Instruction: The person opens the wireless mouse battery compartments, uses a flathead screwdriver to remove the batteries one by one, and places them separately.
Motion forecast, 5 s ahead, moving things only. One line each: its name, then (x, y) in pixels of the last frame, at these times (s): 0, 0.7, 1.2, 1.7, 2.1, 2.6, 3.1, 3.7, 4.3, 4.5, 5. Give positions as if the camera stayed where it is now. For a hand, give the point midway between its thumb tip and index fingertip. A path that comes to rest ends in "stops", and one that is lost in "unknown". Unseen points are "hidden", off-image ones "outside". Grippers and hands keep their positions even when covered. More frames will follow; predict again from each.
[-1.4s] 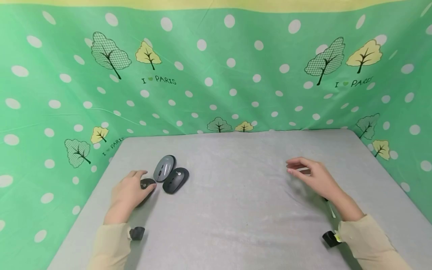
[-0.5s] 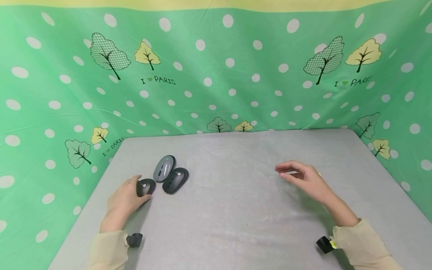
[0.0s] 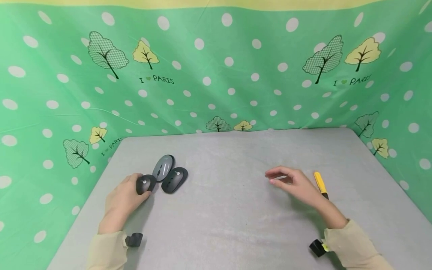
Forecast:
black wireless mouse: (144, 184) (166, 179) (188, 179) (207, 178) (218, 180) (227, 184) (235, 186) (239, 184) stops
black battery cover: hidden hidden hidden hidden hidden (227, 171) (237, 173) (241, 172) stops
left hand: (141, 186) (162, 176) (184, 175) (202, 173) (212, 176) (222, 180) (230, 183) (233, 183) (235, 187) stops
right hand: (267, 179) (255, 183) (245, 182) (241, 179) (239, 178) (236, 177) (235, 176) (240, 175) stops

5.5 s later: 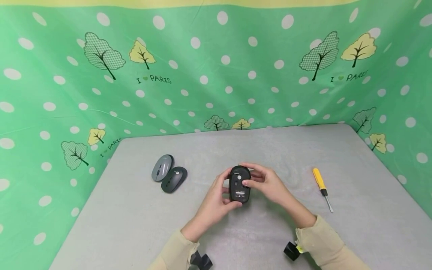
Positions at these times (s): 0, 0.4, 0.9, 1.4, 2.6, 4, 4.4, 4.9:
black battery cover: (242, 170) (242, 169) (242, 169) (242, 169) (248, 166) (262, 158) (267, 153) (271, 149)
right hand: (239, 174) (240, 172) (240, 170) (241, 168) (249, 165) (264, 156) (269, 151) (274, 146)

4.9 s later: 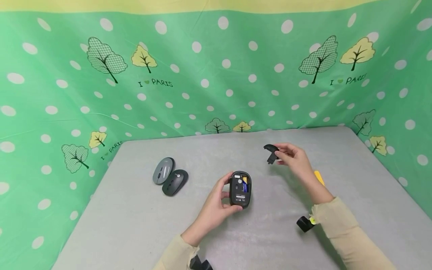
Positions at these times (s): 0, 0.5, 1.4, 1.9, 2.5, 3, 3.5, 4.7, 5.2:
black battery cover: (272, 151) (275, 150) (280, 153) (280, 156) (279, 160) stops
right hand: (274, 149) (278, 147) (282, 151) (282, 154) (283, 158) (283, 159) (281, 158) (252, 180) (250, 184)

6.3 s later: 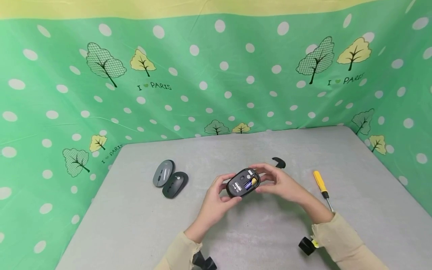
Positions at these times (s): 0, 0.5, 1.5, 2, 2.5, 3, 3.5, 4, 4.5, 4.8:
yellow-handled flathead screwdriver: (323, 190) (323, 190) (323, 190) (323, 190) (321, 190) (319, 188) (305, 184) (289, 182) (280, 175) (277, 170)
right hand: (250, 180) (264, 176) (313, 171) (322, 177) (318, 180) (316, 177) (307, 171) (297, 169) (287, 168) (281, 166)

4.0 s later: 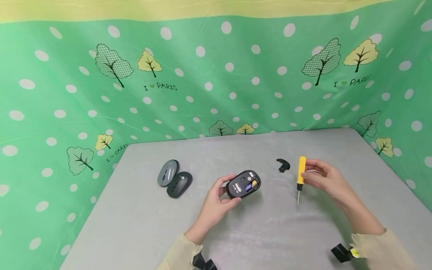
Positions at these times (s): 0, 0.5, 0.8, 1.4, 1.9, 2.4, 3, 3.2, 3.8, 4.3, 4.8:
yellow-handled flathead screwdriver: (300, 179) (291, 177) (286, 172) (283, 169) (278, 172) (273, 178) (280, 171) (282, 171) (283, 170) (284, 168) (288, 167)
right hand: (302, 170) (292, 169) (286, 167) (287, 165) (281, 170) (271, 180) (285, 168) (287, 167) (289, 165) (289, 165) (293, 163)

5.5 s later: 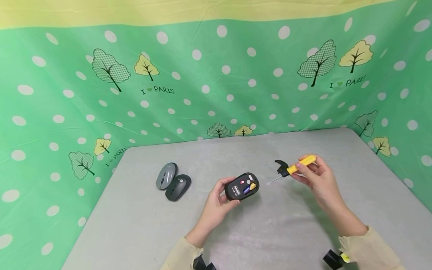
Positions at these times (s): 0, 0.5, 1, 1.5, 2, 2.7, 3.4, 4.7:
yellow-handled flathead screwdriver: (292, 170) (298, 170) (303, 169) (308, 170) (314, 170) (318, 176) (318, 182) (315, 183)
right hand: (297, 163) (303, 161) (313, 158) (315, 158) (319, 158) (320, 161) (321, 169) (317, 170)

